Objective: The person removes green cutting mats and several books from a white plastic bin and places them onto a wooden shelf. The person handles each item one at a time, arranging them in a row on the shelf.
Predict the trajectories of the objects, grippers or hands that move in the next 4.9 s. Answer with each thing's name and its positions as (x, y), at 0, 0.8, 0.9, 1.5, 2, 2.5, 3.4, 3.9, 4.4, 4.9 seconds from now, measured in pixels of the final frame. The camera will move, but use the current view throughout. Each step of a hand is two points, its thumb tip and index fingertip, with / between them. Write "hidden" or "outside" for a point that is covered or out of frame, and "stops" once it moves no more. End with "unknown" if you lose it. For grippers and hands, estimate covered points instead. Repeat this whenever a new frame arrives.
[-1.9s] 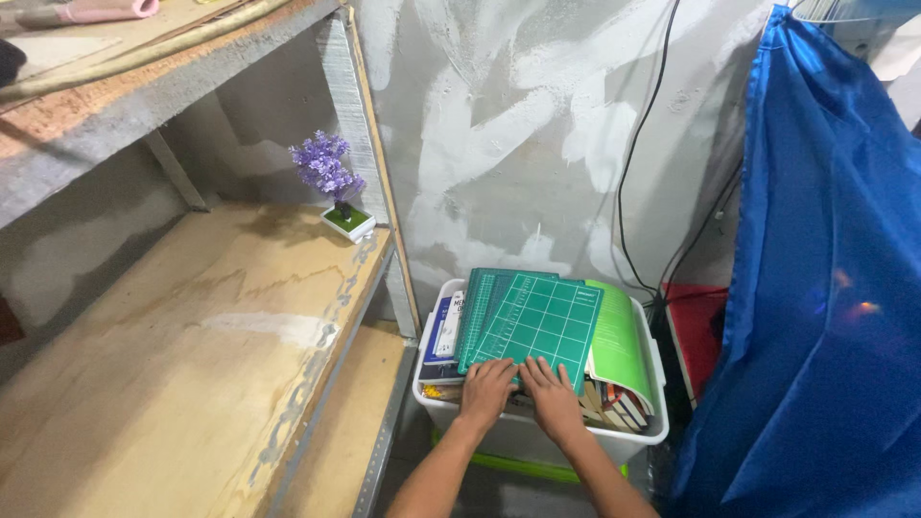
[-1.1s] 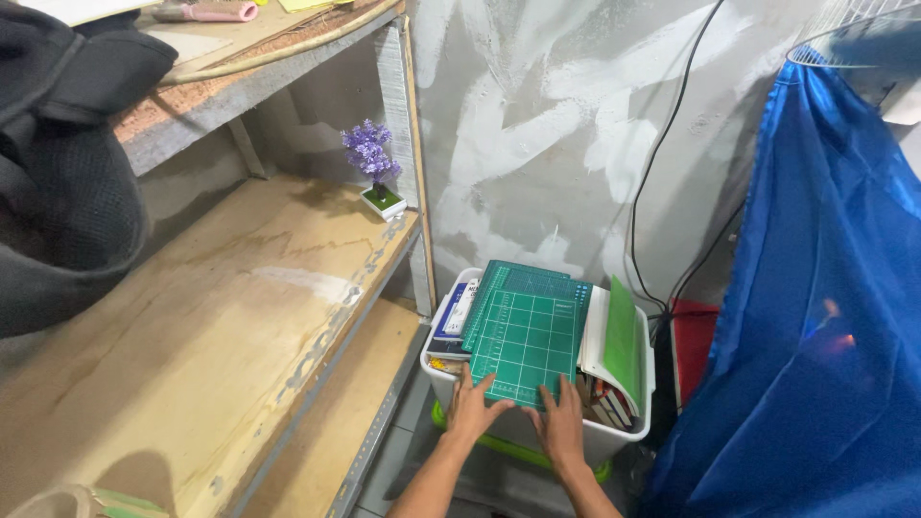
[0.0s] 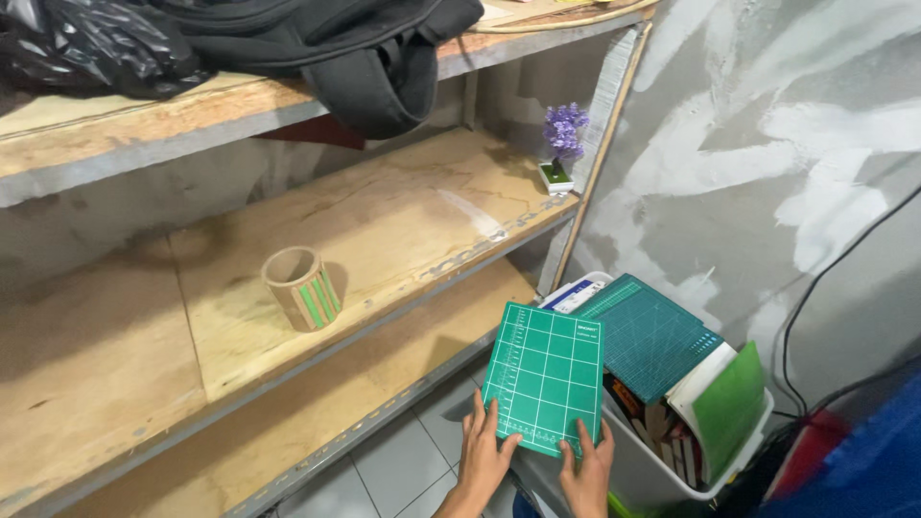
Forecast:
green cutting mat with white grid: (545, 377) (417, 440) (387, 450) (176, 517) outside outside (12, 470) (13, 467) (2, 469) outside
left hand: (518, 438)/(491, 400) outside outside outside outside outside outside outside outside outside
right hand: (564, 444)/(580, 421) outside/(460, 511) outside outside outside outside outside outside outside outside

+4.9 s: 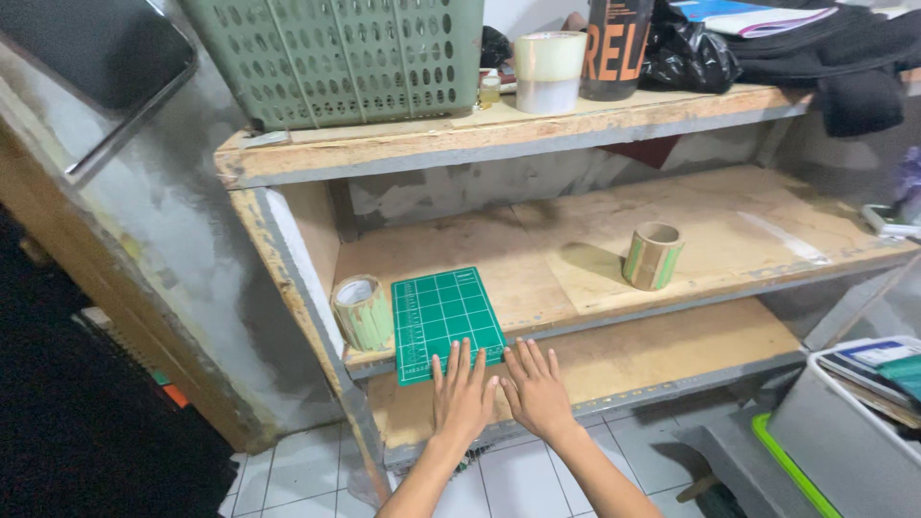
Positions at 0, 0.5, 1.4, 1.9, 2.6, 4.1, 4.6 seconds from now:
left hand: (495, 380)/(480, 349) (610, 391)/(586, 350) (842, 442)/(820, 393) (883, 442)/(885, 406) (905, 446)/(919, 416) (894, 447)/(880, 407) (901, 460)/(868, 405)
right hand: (505, 382)/(509, 349) (623, 398)/(638, 363) (849, 454)/(871, 421) (904, 465)/outside (918, 452)/outside outside (920, 475)/outside

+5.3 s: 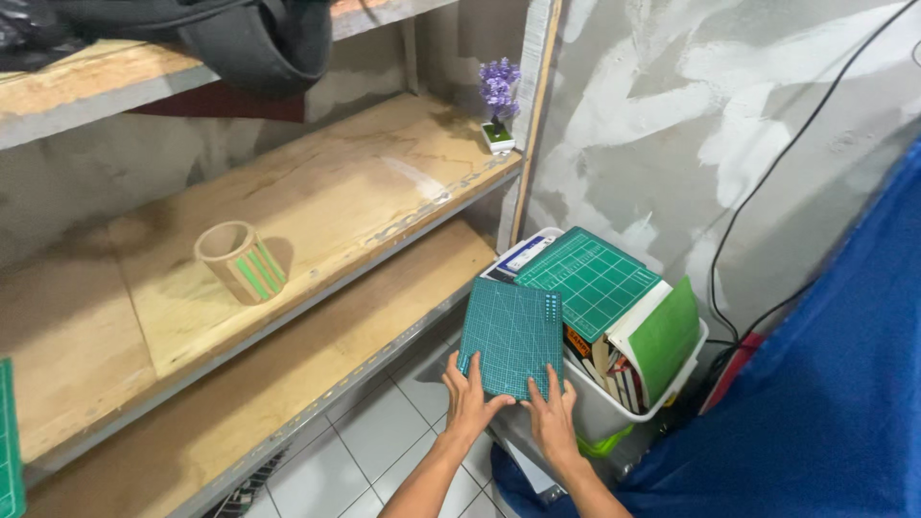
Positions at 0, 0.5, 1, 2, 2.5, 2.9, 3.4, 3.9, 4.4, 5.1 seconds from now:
dark teal fine-grid cutting mat: (511, 338) (430, 351) (244, 441) outside outside outside outside outside outside outside
left hand: (513, 402)/(473, 352) (457, 431)/(393, 393) (297, 513)/(266, 486) outside outside outside outside outside outside outside
right hand: (528, 405)/(530, 382) (466, 435)/(467, 407) (328, 495)/(313, 481) outside outside outside outside outside outside outside/(0, 469)

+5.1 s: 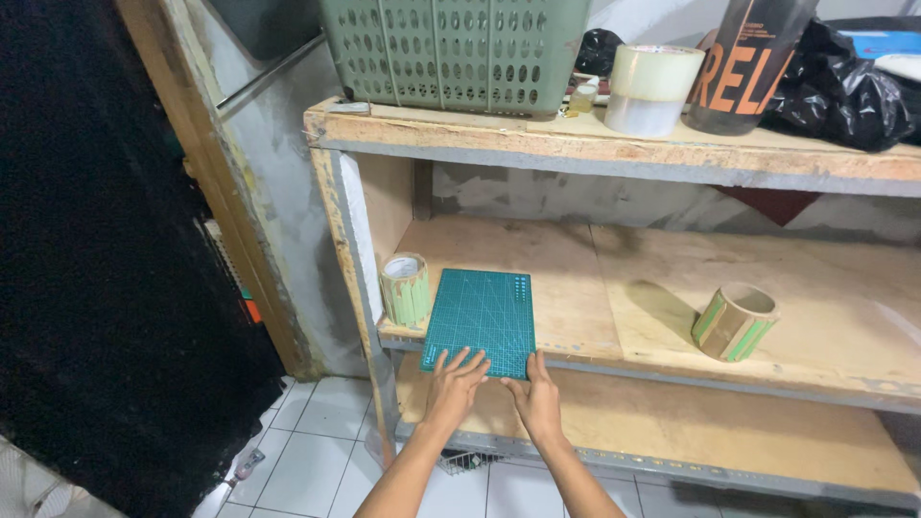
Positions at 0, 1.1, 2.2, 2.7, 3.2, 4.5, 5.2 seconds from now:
left hand: (481, 377)/(488, 363) (456, 380)/(463, 360) (441, 397)/(467, 359) (457, 386)/(464, 366) (568, 434)/(571, 399) outside outside
right hand: (503, 378)/(535, 351) (503, 384)/(497, 364) (517, 386)/(504, 364) (503, 389)/(504, 369) (594, 442)/(605, 411) outside outside

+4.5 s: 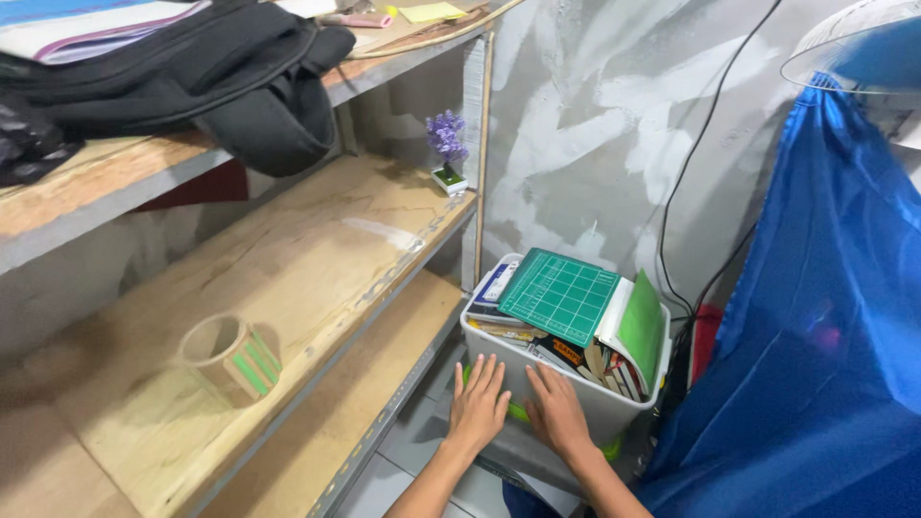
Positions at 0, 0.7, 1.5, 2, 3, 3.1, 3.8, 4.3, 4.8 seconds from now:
green cutting mat with white grid: (560, 295) (558, 295) (558, 299) (555, 304) (549, 311) (542, 311) (477, 313) (398, 355) outside
left hand: (506, 395)/(500, 364) (536, 350)/(534, 325) (541, 348)/(546, 334) (542, 353)/(536, 334) (538, 350)/(509, 336) (534, 352)/(505, 339) (478, 382)/(451, 373) (414, 459)/(369, 446) outside
right hand: (529, 404)/(530, 368) (548, 358)/(553, 329) (560, 356)/(554, 334) (552, 356)/(557, 344) (562, 356)/(572, 352) (556, 357)/(566, 355) (521, 377)/(521, 365) (469, 429)/(468, 411) outside

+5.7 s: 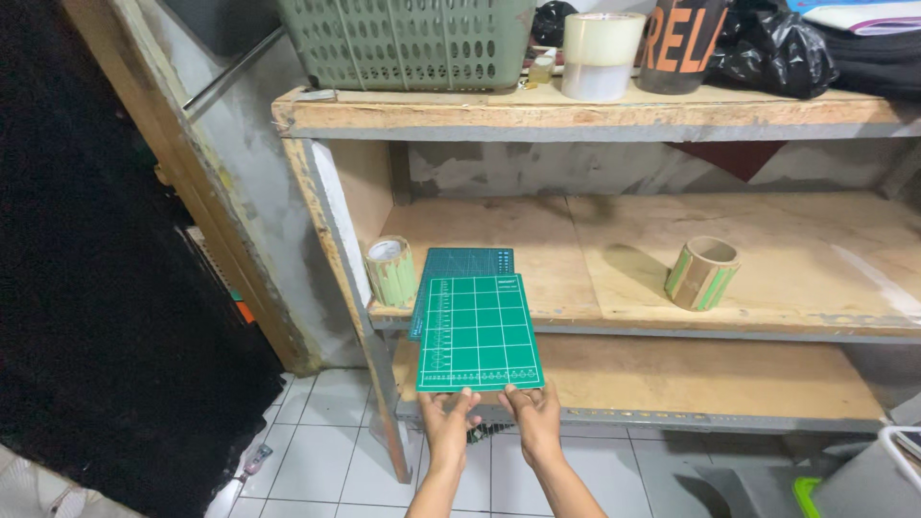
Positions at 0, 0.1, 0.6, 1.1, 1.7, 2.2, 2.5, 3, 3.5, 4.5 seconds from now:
green cutting mat with white grid: (478, 329) (474, 328) (465, 310) (463, 297) stops
left hand: (467, 392)/(439, 377) (459, 387)/(424, 375) (437, 367)/(404, 349) (436, 352)/(408, 336) (436, 345)/(420, 328) (435, 343)/(414, 328) (434, 341)/(410, 329) (432, 342)/(405, 327) (428, 345)/(410, 334) (455, 348)/(453, 332)
right hand: (511, 387)/(520, 372) (506, 388)/(532, 365) (496, 370)/(522, 346) (503, 352)/(520, 337) (503, 346)/(521, 330) (507, 348)/(523, 331) (510, 348)/(525, 332) (511, 347)/(521, 331) (517, 344)/(524, 333) (505, 355)/(492, 332)

